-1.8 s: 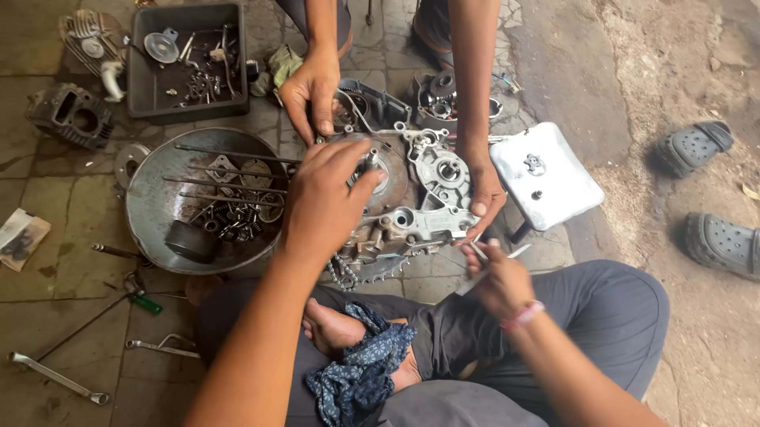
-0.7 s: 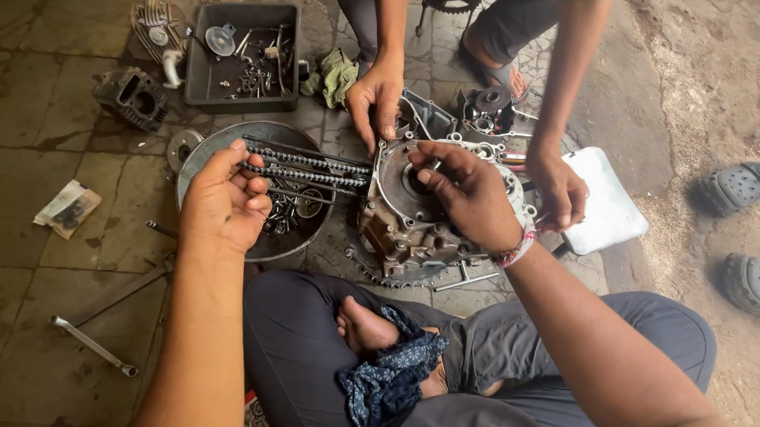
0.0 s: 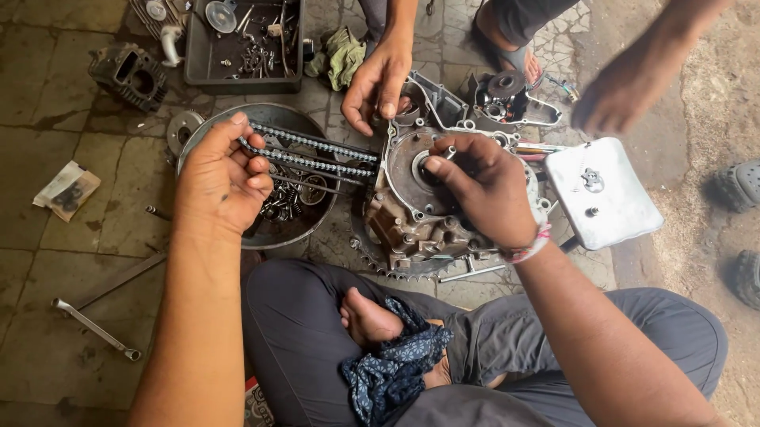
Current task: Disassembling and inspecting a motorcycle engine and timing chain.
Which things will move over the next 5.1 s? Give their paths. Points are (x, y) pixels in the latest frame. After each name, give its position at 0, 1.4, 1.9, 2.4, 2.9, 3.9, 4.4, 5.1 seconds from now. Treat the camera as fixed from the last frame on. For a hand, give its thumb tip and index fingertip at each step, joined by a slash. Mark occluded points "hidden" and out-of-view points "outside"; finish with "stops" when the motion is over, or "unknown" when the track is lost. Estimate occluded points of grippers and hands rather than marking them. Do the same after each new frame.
timing chain: (309, 153) (322, 199) stops
left hand: (238, 117)/(240, 133) (262, 225)/(305, 214) (261, 237)/(311, 221) (261, 240)/(309, 218) (230, 122)/(211, 68) (305, 240)/(289, 227) (305, 263)/(283, 255) (305, 262)/(282, 262)
right hand: (433, 166)/(439, 151) (509, 205)/(496, 184) (479, 201)/(485, 148) (426, 220)/(452, 104) (436, 220)/(443, 116) (439, 213)/(456, 124) (590, 223)/(591, 211) (550, 232)/(548, 225)

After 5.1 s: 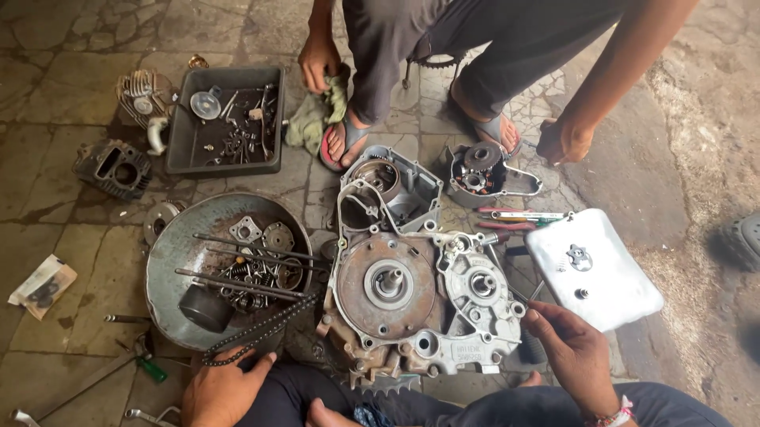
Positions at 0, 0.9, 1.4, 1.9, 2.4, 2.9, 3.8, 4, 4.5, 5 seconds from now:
left hand: (270, 358)/(249, 355) (269, 360)/(244, 352) (269, 358)/(250, 356) (270, 354)/(247, 352) (290, 399)/(262, 361) (286, 398)/(260, 368) (300, 389)/(276, 352) (307, 389)/(279, 360) (308, 382)/(283, 354) (305, 388)/(284, 366)
right hand: (532, 319)/(532, 307) (533, 315)/(534, 307) (528, 310)/(528, 305) (485, 364)/(492, 346) (497, 357)/(505, 343) (552, 232)/(577, 224) (621, 269)/(594, 260) (609, 269)/(586, 256) (592, 276)/(582, 257) (587, 279)/(575, 261)

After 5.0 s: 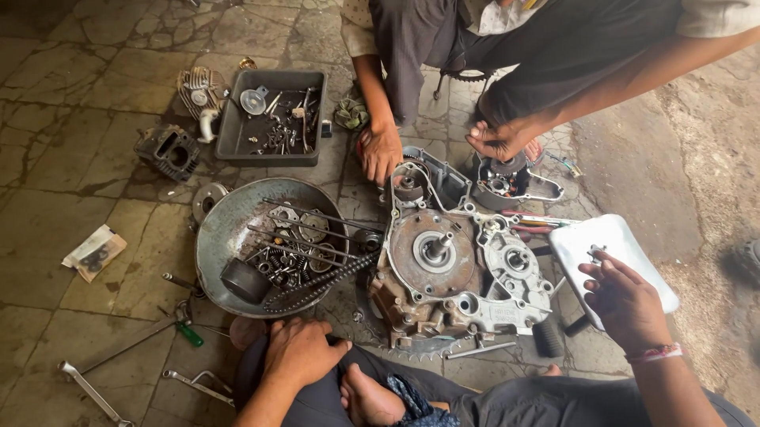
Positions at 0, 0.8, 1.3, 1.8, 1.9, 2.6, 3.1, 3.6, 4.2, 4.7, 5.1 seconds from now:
left hand: (347, 345)/(325, 328) (355, 343)/(340, 335) (359, 346)/(344, 339) (354, 342)/(339, 332) (355, 340)/(339, 328) (354, 333)/(337, 312) (289, 259)/(267, 230) (258, 186)/(240, 163) (306, 318)/(286, 312) (303, 318)/(287, 312) (296, 324)/(281, 313)
right hand: (610, 268)/(599, 254) (608, 262)/(593, 252) (609, 262)/(594, 250) (602, 264)/(586, 254) (601, 264)/(587, 253) (599, 266)/(587, 257) (602, 322)/(582, 314) (600, 328)/(586, 315) (534, 195)/(544, 170) (519, 181)/(511, 177) (545, 187)/(548, 178)

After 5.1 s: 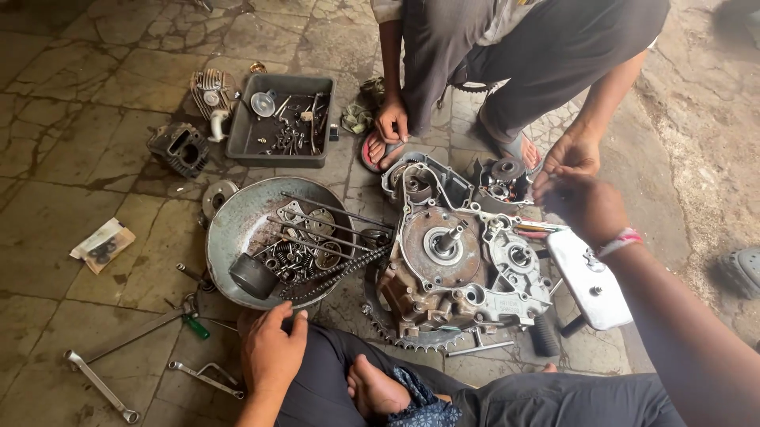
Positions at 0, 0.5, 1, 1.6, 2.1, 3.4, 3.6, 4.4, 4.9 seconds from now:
small coil spring: hidden (438, 410) (495, 269) (472, 262) (466, 262) stops
left hand: (303, 318)/(288, 308) (418, 371)/(447, 377) (423, 381)/(433, 371) (431, 369)/(443, 379) (430, 369)/(442, 382) (425, 368)/(440, 378) (405, 346)/(433, 364) (422, 369)/(436, 366) (422, 369)/(437, 372)
right hand: (550, 195)/(552, 186) (437, 423)/(430, 399) (463, 281)/(465, 266) (448, 277)/(445, 269) (449, 281)/(446, 269) (440, 280)/(451, 269) stops

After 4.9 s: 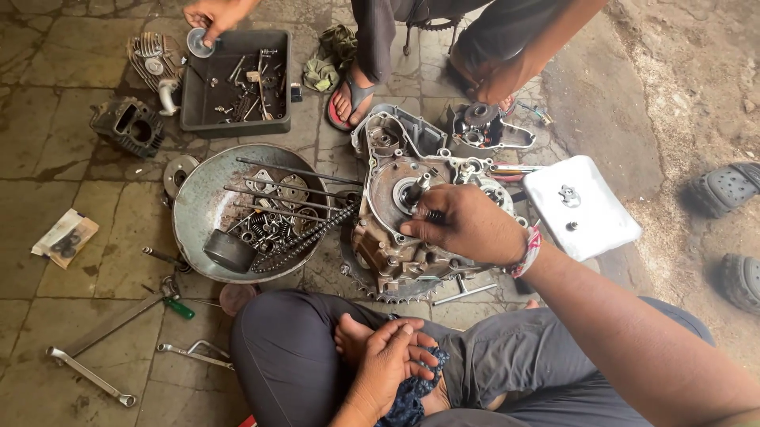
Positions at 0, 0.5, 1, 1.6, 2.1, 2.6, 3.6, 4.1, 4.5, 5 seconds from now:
left hand: (408, 325)/(423, 327) (408, 325)/(419, 331) (408, 325)/(420, 330) (410, 328)/(422, 334) (409, 329)/(423, 335) (412, 330)/(422, 327) (448, 319)/(463, 340) (445, 335)/(442, 325) (450, 336)/(444, 325) (453, 339)/(445, 326)
right hand: (407, 236)/(422, 224) (411, 236)/(415, 224) (413, 239)/(413, 227) (409, 244)/(420, 232) (405, 244)/(420, 232) (530, 234)/(523, 236) (456, 340)/(451, 326) (440, 164)/(441, 154) (416, 174)/(419, 168) (419, 178)/(428, 171)

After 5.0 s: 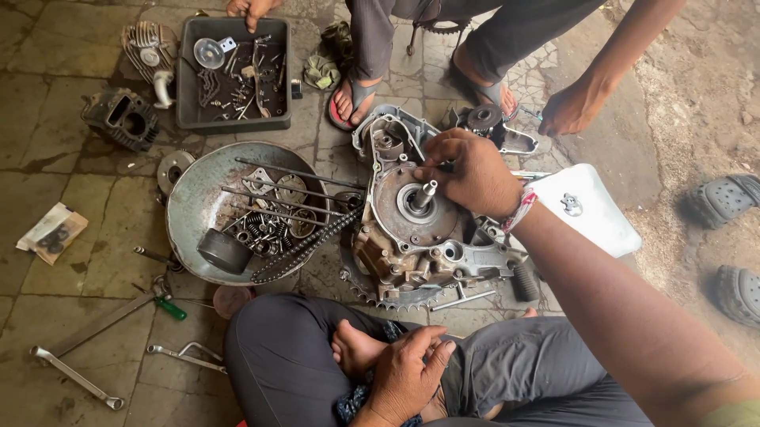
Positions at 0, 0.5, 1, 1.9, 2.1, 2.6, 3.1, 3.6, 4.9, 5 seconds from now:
engine crankcase with studs: (430, 218) (430, 218) (430, 218) (430, 218) (430, 218) (437, 228) (424, 227) (425, 230) (451, 235) (449, 234)
timing chain: (305, 247) (305, 247) (305, 247) (305, 247) (305, 247) (302, 255) (297, 243) (301, 246) (313, 262) (311, 262)
left hand: (449, 344)/(441, 330) (452, 343)/(442, 329) (451, 343)/(443, 328) (252, 324)/(252, 315) (187, 264)/(222, 259) (234, 224)/(253, 226) (234, 215)/(257, 221) (234, 217)/(257, 223) (268, 218)/(298, 191) (268, 217)/(296, 194)
right hand: (420, 177)/(429, 170) (416, 174)/(426, 167) (416, 173)/(423, 166) (411, 178)/(419, 169) (417, 173)/(429, 167) (456, 35)/(439, 91) (417, 70)/(411, 117) (426, 72)/(419, 115) (433, 191)/(438, 180) (432, 192)/(437, 179)

